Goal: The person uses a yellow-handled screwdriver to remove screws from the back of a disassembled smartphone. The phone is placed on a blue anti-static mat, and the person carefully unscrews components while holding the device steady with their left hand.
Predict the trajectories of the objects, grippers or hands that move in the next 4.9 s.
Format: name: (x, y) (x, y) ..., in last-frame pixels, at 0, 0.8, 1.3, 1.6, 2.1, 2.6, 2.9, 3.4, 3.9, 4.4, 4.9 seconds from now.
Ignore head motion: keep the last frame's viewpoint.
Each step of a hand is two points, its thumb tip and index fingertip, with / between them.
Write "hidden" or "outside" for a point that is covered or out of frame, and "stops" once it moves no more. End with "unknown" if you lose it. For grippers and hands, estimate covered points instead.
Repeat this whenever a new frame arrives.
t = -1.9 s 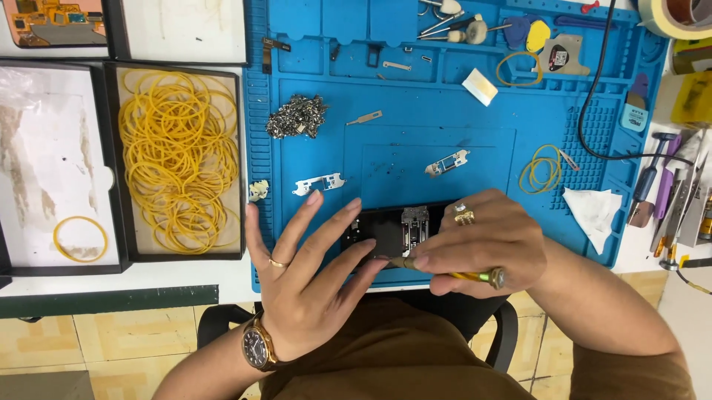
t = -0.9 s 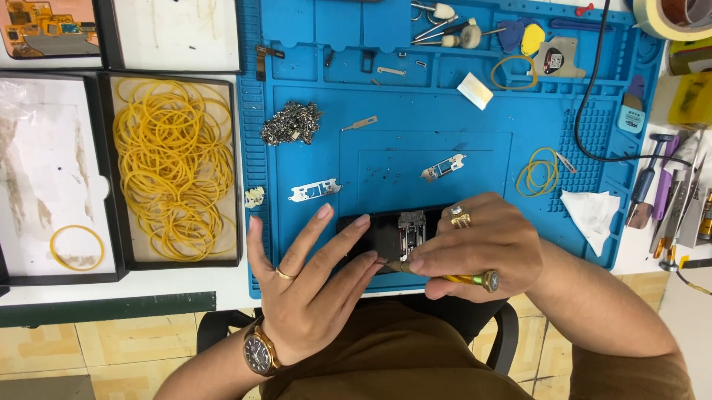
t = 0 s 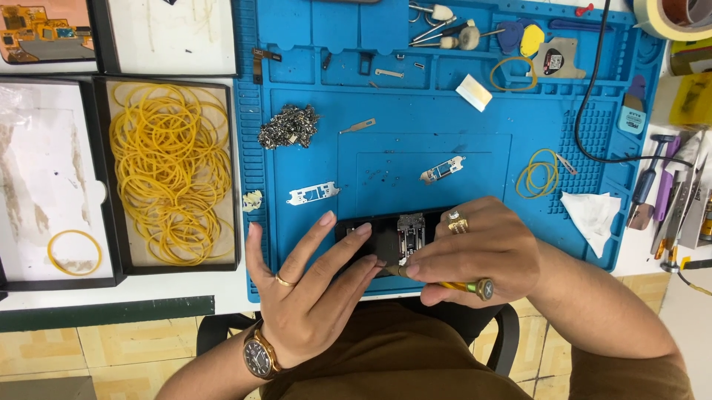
yellow-handled screwdriver: (436, 281) (439, 279) (496, 206) (540, 204) (608, 197) (533, 235) (492, 234) (462, 256) hidden hidden hidden
left hand: (373, 264)/(372, 266) (392, 278)/(375, 261) (395, 302)/(379, 277) (394, 307)/(380, 288) (394, 314)/(384, 292) (398, 293)/(392, 269) (395, 288)/(391, 265) (399, 288)/(393, 262) (397, 291)/(393, 262) (396, 291)/(392, 267) (396, 293)/(392, 269)
right hand: (420, 302)/(412, 272) (418, 296)/(411, 268) (481, 210)/(489, 188) (530, 208)/(527, 185) (603, 208)/(597, 175) (525, 240)/(519, 215) (486, 241)/(470, 221) (437, 256)/(438, 243) (407, 256)/(489, 275) (437, 242)/(456, 250) (438, 229)/(464, 260)

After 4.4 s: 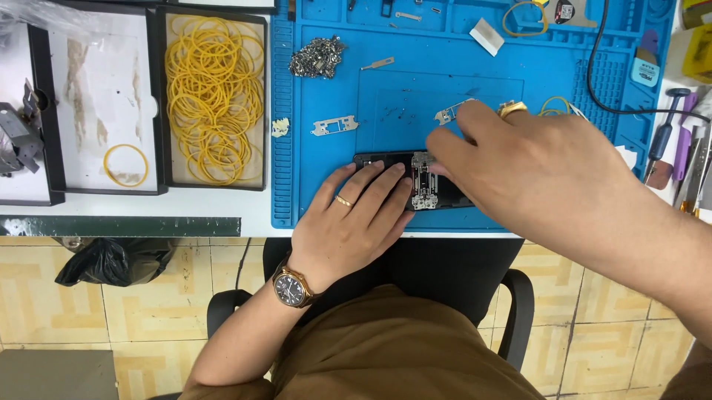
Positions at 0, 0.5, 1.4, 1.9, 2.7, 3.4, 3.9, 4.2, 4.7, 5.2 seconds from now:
yellow-handled screwdriver: hidden hidden (510, 64) (489, 90) (458, 175) (475, 133) (478, 145) (463, 194) (458, 199) (458, 199)
left hand: (411, 207)/(409, 181) (411, 209)/(409, 183) (417, 201)/(416, 174) (416, 197)/(411, 175) (395, 178)/(384, 170) (386, 169)/(388, 176) (395, 174)/(386, 169) (401, 179)/(386, 163) (388, 181)/(388, 181) (378, 181)/(388, 182)
right hand: (451, 155)/(469, 158) (453, 141)/(476, 164) (491, 74)/(491, 63) (464, 97)/(472, 87) (444, 184)/(445, 167) (456, 129)/(459, 118) (465, 144)/(463, 132) (453, 198)/(451, 180) (447, 202)/(445, 186) (449, 202)/(443, 188)

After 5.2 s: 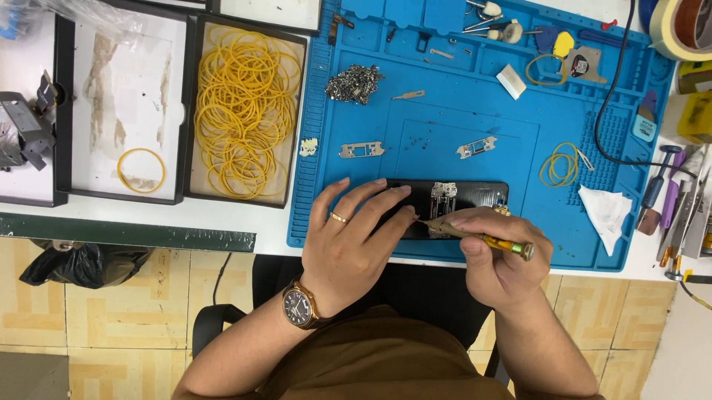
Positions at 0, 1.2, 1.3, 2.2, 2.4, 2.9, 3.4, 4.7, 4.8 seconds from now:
yellow-handled screwdriver: (478, 237) (485, 238) (484, 238) (482, 238) (480, 237) (472, 241) (488, 231) (496, 207) (492, 206)
left hand: (401, 211)/(411, 214) (412, 207)/(410, 212) (411, 206)/(410, 212) (409, 207)/(411, 214) (411, 208)/(410, 214) (405, 209)/(414, 214) (420, 224)/(421, 221) stops
right hand: (470, 239)/(463, 223) (479, 239)/(471, 224) (477, 241)/(469, 223) (472, 238)/(466, 221) (471, 240)/(466, 220) (459, 241)/(457, 225) (476, 231)/(474, 217) (478, 206)/(478, 195) (467, 200)/(472, 191)

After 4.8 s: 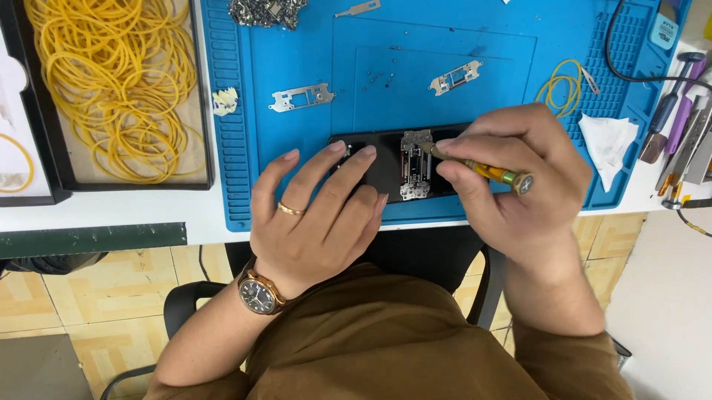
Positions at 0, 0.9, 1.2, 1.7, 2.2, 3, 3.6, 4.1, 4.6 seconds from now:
yellow-handled screwdriver: (475, 166) (422, 147) (422, 145) (425, 146) (429, 146) (509, 220) (474, 234) (471, 228) (509, 205)
left hand: (381, 195)/(368, 192) (386, 202)/(373, 205) (387, 203)/(374, 206) (389, 201)/(371, 202) (385, 200)/(377, 198) (374, 202)/(374, 206) (368, 198)/(375, 206) (367, 197)/(375, 203) (423, 236)/(386, 171)
right hand: (443, 160)/(449, 146) (422, 153)/(498, 166) (431, 155)/(475, 143) (422, 143)/(500, 169) (429, 171)/(480, 179) (494, 234)/(489, 207) (455, 242)/(444, 225) (449, 229)/(439, 218) (501, 209)/(487, 188)

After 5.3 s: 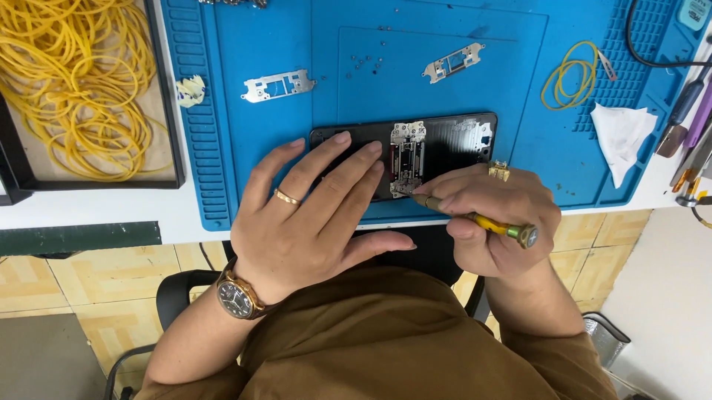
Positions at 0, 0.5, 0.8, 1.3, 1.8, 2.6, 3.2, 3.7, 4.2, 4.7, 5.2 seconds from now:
yellow-handled screwdriver: (472, 218) (476, 241) (418, 225) (406, 228) (409, 224) (413, 219) (572, 53) (478, 73) (498, 175) (467, 201) (463, 220)
left hand: (422, 247)/(377, 166) (422, 230)/(386, 170) (410, 237)/(377, 185) (386, 236)/(369, 194) (382, 231)/(366, 194) (391, 223)/(376, 186) (385, 209)/(392, 185) (391, 214)/(394, 186) (377, 209)/(369, 191) (371, 204)/(371, 203) (368, 201)/(369, 202)
right hand: (456, 227)/(451, 205) (437, 242)/(441, 218) (484, 219)/(444, 237) (420, 239)/(463, 246) (422, 231)/(447, 230) (429, 233)/(477, 253) (537, 36)/(556, 28) (451, 80)/(464, 54) (494, 177)/(479, 158) (459, 206)/(449, 183) (450, 229)/(437, 199)

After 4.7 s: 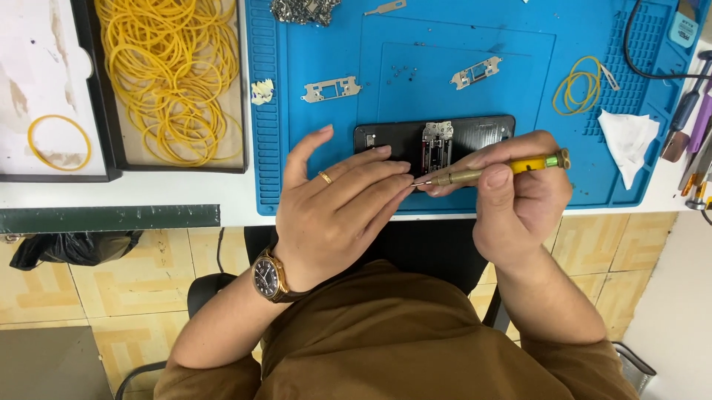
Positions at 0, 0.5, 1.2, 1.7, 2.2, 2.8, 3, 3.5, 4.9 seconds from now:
yellow-handled screwdriver: (497, 169) (493, 187) (494, 192) (491, 195) (495, 198) (489, 199) (485, 199) (485, 208) (488, 211)
right hand: (492, 168)/(479, 158) (483, 192)/(469, 173) (486, 199)/(474, 181) (487, 198)/(472, 183) (486, 199)/(472, 184) (485, 201)/(471, 185) (477, 202)/(463, 187) (473, 211)/(466, 191) (478, 211)/(466, 196)

